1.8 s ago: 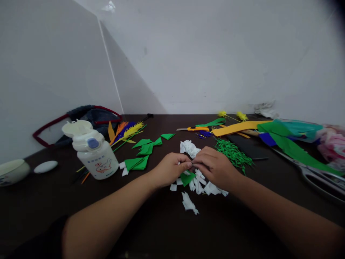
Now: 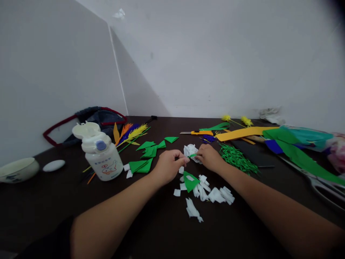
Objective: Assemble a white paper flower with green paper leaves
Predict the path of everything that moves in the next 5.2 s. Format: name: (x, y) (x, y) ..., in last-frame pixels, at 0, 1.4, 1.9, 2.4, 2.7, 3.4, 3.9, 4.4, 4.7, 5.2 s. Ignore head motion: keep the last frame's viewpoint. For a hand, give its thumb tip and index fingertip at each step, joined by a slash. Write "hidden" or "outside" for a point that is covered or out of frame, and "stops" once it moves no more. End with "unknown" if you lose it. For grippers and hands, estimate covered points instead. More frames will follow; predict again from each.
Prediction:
small twisted green paper piece: (192, 155) (198, 163) (197, 163) (200, 165) (200, 164) stops
left hand: (188, 160)/(185, 165) (198, 167)/(197, 173) (194, 168)/(193, 170) (200, 168)/(198, 174) (201, 167)/(200, 174) (202, 166)/(201, 173) (204, 169)/(203, 178) (204, 169)/(205, 179) (205, 171)/(205, 182) (203, 170)/(206, 179)
right hand: (196, 156)/(197, 158) (201, 159)/(202, 163) (201, 160)/(198, 159) (203, 155)/(204, 161) (205, 156)/(203, 156) (210, 149)/(201, 151) (201, 160)/(208, 165) (204, 159)/(206, 163) (202, 158)/(210, 164) (207, 155)/(203, 158)

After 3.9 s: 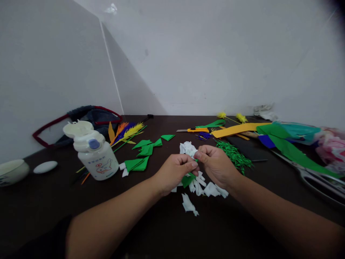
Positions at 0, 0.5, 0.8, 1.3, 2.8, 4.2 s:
left hand: (198, 164)/(198, 173) (199, 164)/(200, 174) (199, 166)/(200, 176) (197, 165)/(200, 174) (199, 165)/(196, 170) (198, 161)/(192, 163)
right hand: (195, 155)/(202, 160) (198, 154)/(200, 158) (196, 154)/(204, 159) (201, 150)/(197, 153) (196, 151)/(205, 158) (196, 155)/(194, 155)

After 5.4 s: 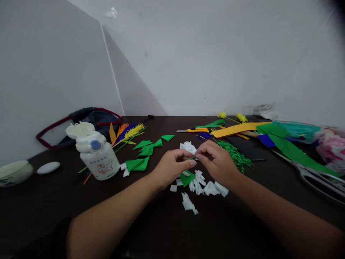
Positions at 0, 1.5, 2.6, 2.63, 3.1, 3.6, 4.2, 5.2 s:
left hand: (194, 162)/(195, 160) (197, 170)/(187, 168) (200, 171)/(191, 170) (201, 171)/(191, 170) (200, 170)/(193, 171) (199, 169)/(189, 170) (198, 169)/(192, 166) (175, 154)/(177, 155)
right hand: (199, 155)/(198, 158) (192, 156)/(195, 159) (193, 155)/(199, 159) (193, 155)/(198, 159) (197, 153)/(193, 158) (192, 159)/(197, 164) (193, 156)/(196, 162) (194, 154)/(195, 156)

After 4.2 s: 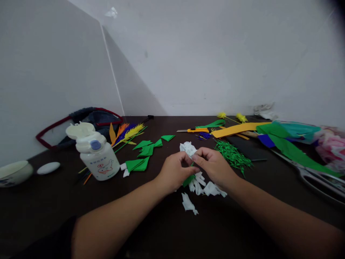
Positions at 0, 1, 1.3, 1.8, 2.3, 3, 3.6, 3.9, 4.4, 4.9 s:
green paper triangle: (187, 181) (187, 181) (187, 181) (185, 176) (188, 174) (168, 193) stops
small white tissue piece: hidden hidden hidden hidden hidden hidden hidden (201, 163) (194, 160) (192, 159)
left hand: (198, 170)/(191, 167) (175, 155)/(177, 156) (179, 161)/(181, 160) (176, 173)/(185, 168) (183, 172)/(186, 171) (169, 163)/(178, 170) (179, 162)/(184, 164) (188, 164)/(189, 161) (198, 168)/(192, 157) (196, 161)/(191, 159)
right hand: (193, 156)/(196, 162) (194, 155)/(195, 156) (193, 153)/(197, 152) (192, 178)/(188, 174) (193, 168)/(191, 171) (203, 174)/(201, 176) (200, 172)/(197, 175) (199, 162)/(200, 163) (195, 160)/(194, 158) (195, 158)/(194, 158)

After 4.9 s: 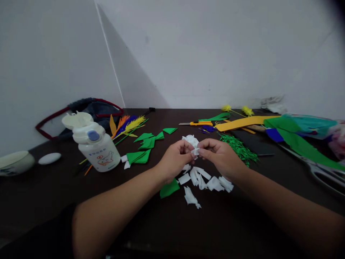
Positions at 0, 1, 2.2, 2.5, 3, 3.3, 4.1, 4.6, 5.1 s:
left hand: (200, 154)/(194, 152) (199, 155)/(196, 155) (197, 152)/(196, 155) (196, 152)/(196, 154) (199, 155)/(195, 153) (193, 151)/(192, 152) (200, 154)/(199, 157) (197, 150)/(200, 157) (198, 154)/(195, 155)

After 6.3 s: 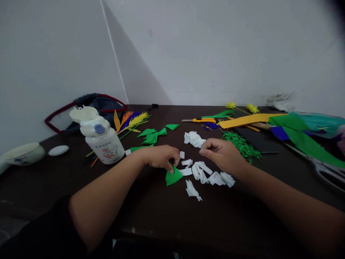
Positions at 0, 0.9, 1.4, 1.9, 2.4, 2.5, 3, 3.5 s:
green paper triangle: (173, 176) (187, 160) (192, 159) (198, 160) (199, 160) (198, 156) (200, 161) (196, 151)
green paper triangle: hidden hidden hidden hidden (181, 181) (174, 186) stops
left hand: (175, 174)/(176, 170) (185, 153)/(183, 156) (187, 158)/(192, 148) (190, 163)/(193, 159) (184, 177)/(196, 157) (190, 162)/(194, 150) (199, 159)/(196, 158) (196, 152)/(193, 153)
right hand: (201, 150)/(204, 153) (199, 155)/(195, 155) (200, 150)/(200, 153) (202, 146)/(205, 151) (202, 148)/(206, 152) (201, 148)/(205, 153) (201, 145)/(204, 153) (207, 140)/(214, 145)

